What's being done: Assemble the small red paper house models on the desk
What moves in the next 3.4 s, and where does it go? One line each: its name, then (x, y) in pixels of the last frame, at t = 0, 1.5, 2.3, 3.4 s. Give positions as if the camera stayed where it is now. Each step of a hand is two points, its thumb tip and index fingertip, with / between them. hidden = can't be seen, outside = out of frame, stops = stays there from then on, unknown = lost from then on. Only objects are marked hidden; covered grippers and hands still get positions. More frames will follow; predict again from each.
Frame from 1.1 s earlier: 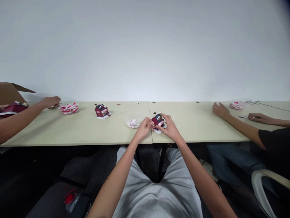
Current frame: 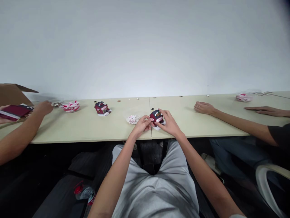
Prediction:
small red paper house with dark roof: (157, 118) (156, 118) (156, 120) (112, 124)
left hand: (154, 119)/(151, 121) (154, 119)/(152, 123) (155, 122)/(150, 114) (115, 127)/(108, 112)
right hand: (157, 122)/(158, 109) (157, 122)/(158, 111) (159, 123)/(158, 111) (132, 131)/(126, 118)

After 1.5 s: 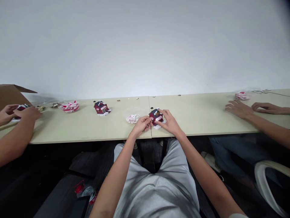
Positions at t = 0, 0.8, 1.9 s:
small red paper house with dark roof: (156, 117) (156, 119) (112, 123)
left hand: (154, 118)/(152, 122) (155, 121)/(150, 114) (115, 126)/(107, 111)
right hand: (156, 122)/(157, 110) (159, 122)/(157, 110) (132, 130)/(125, 118)

